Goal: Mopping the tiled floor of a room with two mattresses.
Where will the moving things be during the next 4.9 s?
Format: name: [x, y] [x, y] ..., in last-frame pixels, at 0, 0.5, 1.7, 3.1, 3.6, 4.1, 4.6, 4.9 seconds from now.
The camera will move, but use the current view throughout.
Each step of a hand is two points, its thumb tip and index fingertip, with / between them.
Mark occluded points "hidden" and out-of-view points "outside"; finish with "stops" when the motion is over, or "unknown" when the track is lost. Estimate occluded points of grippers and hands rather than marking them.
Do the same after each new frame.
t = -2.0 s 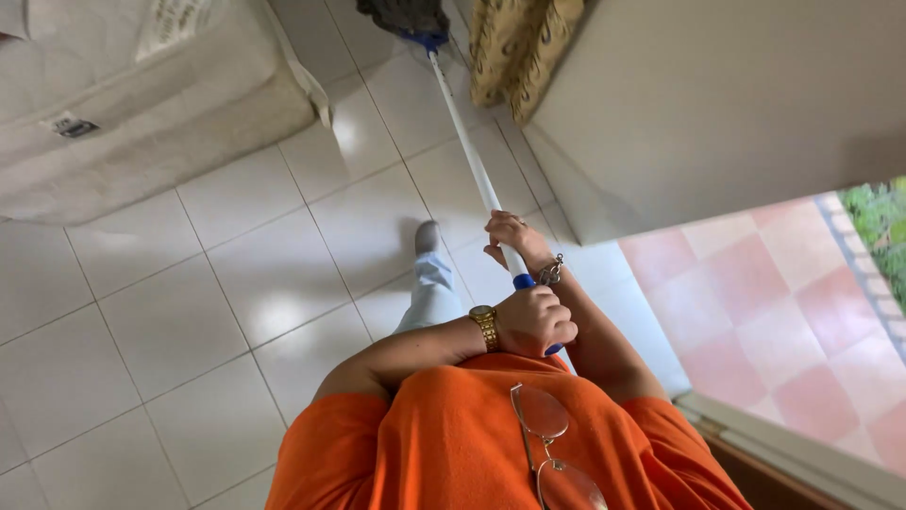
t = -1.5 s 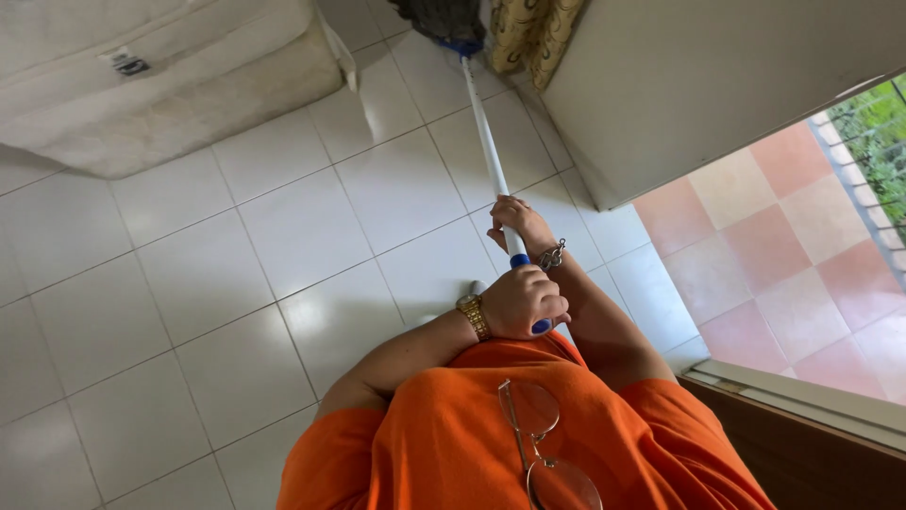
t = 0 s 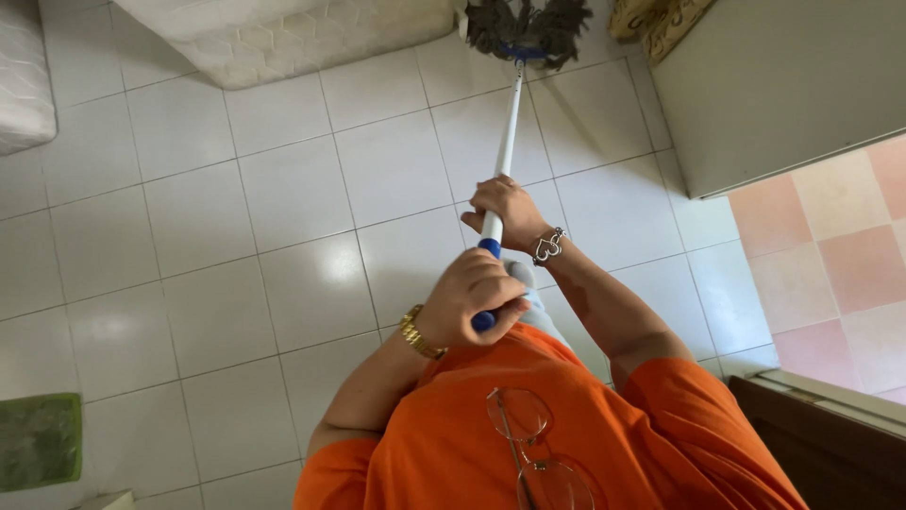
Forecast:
string mop with white and blue handle: [507, 149] [434, 148] outside [445, 123] [426, 244] [337, 414] [371, 316] [477, 207]
left hand: [524, 305]/[517, 300] [423, 371]/[411, 339] outside [382, 258]/[373, 241] [360, 423]/[353, 403] outside outside [405, 358]/[396, 342]
right hand: [469, 222]/[483, 217] [391, 257]/[420, 248] outside [406, 170]/[420, 168] [389, 279]/[406, 278] [250, 456]/[275, 454] [322, 336]/[338, 337] [446, 243]/[459, 243]

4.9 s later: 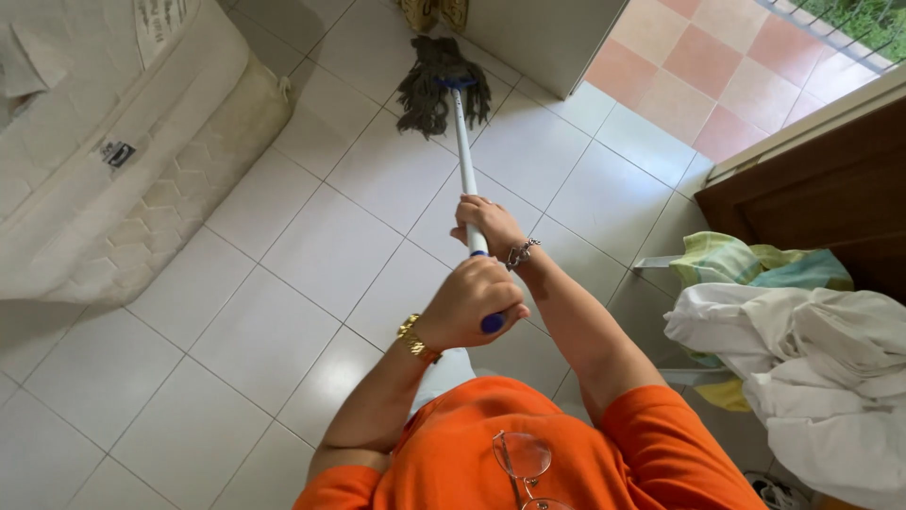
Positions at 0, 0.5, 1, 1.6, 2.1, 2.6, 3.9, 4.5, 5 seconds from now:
string mop with white and blue handle: [469, 173] [516, 266] [578, 388] [601, 327] [602, 345] [634, 378] [674, 402] [634, 385] outside
left hand: [527, 313]/[510, 307] [584, 492]/[568, 466] outside outside outside outside outside outside outside
right hand: [454, 234]/[463, 226] [481, 326]/[492, 317] [507, 457]/[524, 449] [540, 363]/[552, 357] [521, 389]/[541, 393] [537, 422]/[557, 418] [581, 413]/[604, 420] [565, 413]/[584, 413] outside

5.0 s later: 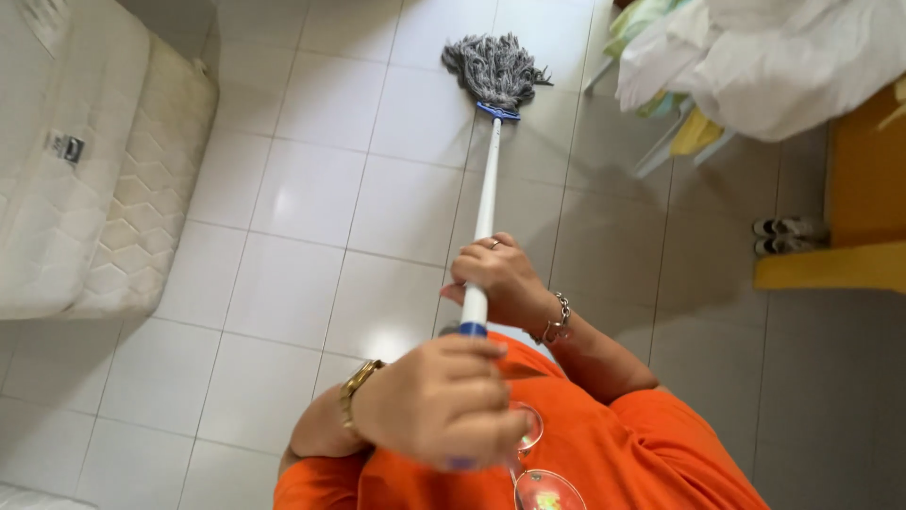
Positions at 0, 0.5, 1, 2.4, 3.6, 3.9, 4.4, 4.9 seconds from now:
string mop with white and blue handle: [486, 210] [490, 233] [577, 31] [600, 75] [478, 184] [523, 82] [555, 79] [508, 178]
left hand: [515, 451]/[516, 422] [442, 495]/[448, 496] [626, 177]/[611, 157] [628, 236]/[618, 224] [437, 432]/[431, 424] [539, 228]/[514, 209] [557, 192]/[557, 181] [479, 361]/[481, 340]
right hand: [446, 291]/[466, 281] [427, 341]/[448, 327] [523, 112]/[538, 113] [560, 158]/[566, 154] [422, 271]/[441, 270] [485, 153]/[496, 153] [521, 152]/[529, 147] [459, 243]/[472, 240]

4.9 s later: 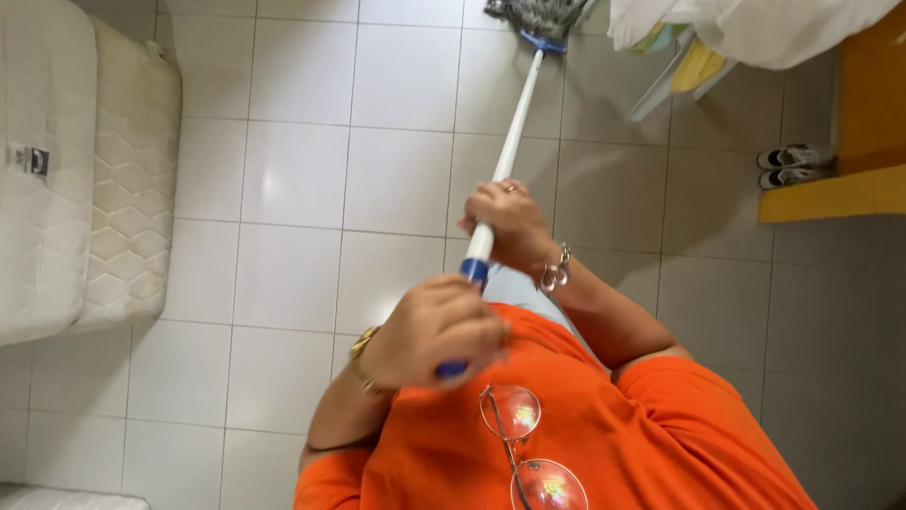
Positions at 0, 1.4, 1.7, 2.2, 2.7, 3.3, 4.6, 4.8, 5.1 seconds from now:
string mop with white and blue handle: [508, 153] [618, 320] [658, 319] [695, 329] [712, 272] [667, 379] outside outside [819, 478]
left hand: [500, 355]/[500, 335] outside outside outside [766, 503]/[755, 488] outside outside outside outside
right hand: [461, 223]/[475, 218] [528, 395]/[550, 387] [570, 382]/[588, 382] [592, 382]/[614, 382] [619, 298]/[636, 304] [571, 385]/[589, 390] outside [558, 495]/[582, 506] [667, 435]/[692, 448]

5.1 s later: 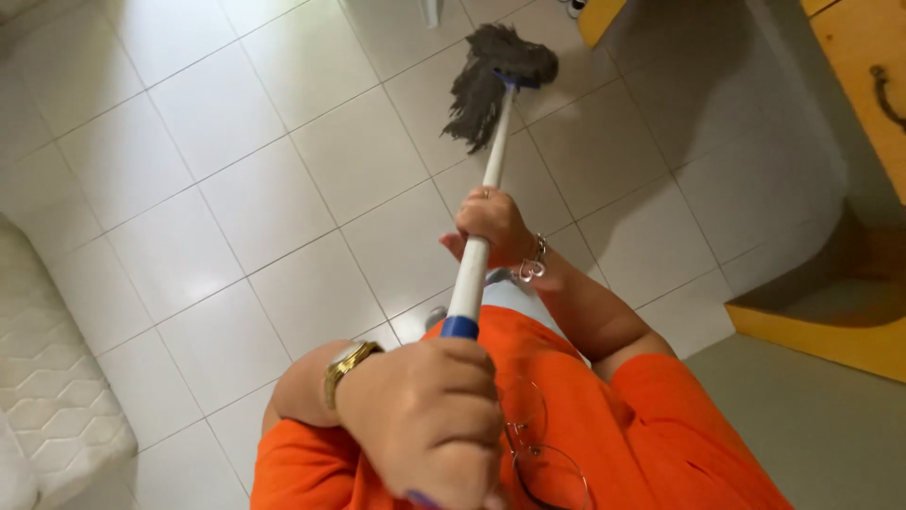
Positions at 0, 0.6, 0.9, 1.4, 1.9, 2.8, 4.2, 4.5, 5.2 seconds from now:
string mop with white and blue handle: [493, 173] outside outside outside outside outside [278, 285] [197, 247] [178, 172]
left hand: [494, 476]/[473, 454] [600, 138]/[578, 131] [609, 63]/[581, 45] outside outside outside [354, 255]/[350, 263] [279, 230]/[273, 244] [338, 73]/[354, 107]
right hand: [440, 237]/[473, 235] [505, 75]/[520, 73] [477, 32]/[495, 32] outside outside outside [381, 264]/[339, 261] [384, 211]/[344, 210] [315, 226]/[297, 214]

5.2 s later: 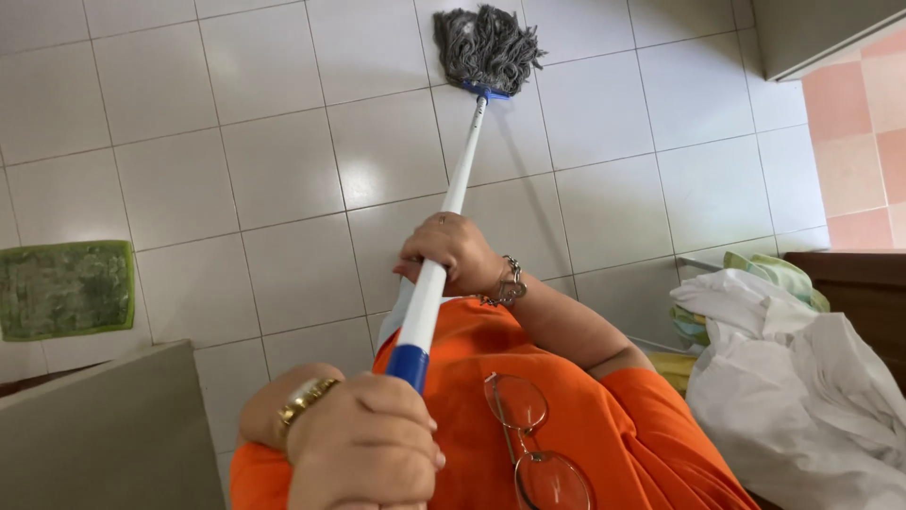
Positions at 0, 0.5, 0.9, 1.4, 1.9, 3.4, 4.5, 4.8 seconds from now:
string mop with white and blue handle: [456, 191] [484, 1] outside outside outside outside outside outside
left hand: [428, 490]/[400, 480] [492, 198]/[435, 177] outside outside outside outside outside outside
right hand: [396, 270]/[409, 260] [427, 107]/[439, 102] outside outside outside [199, 33]/[225, 13] outside outside

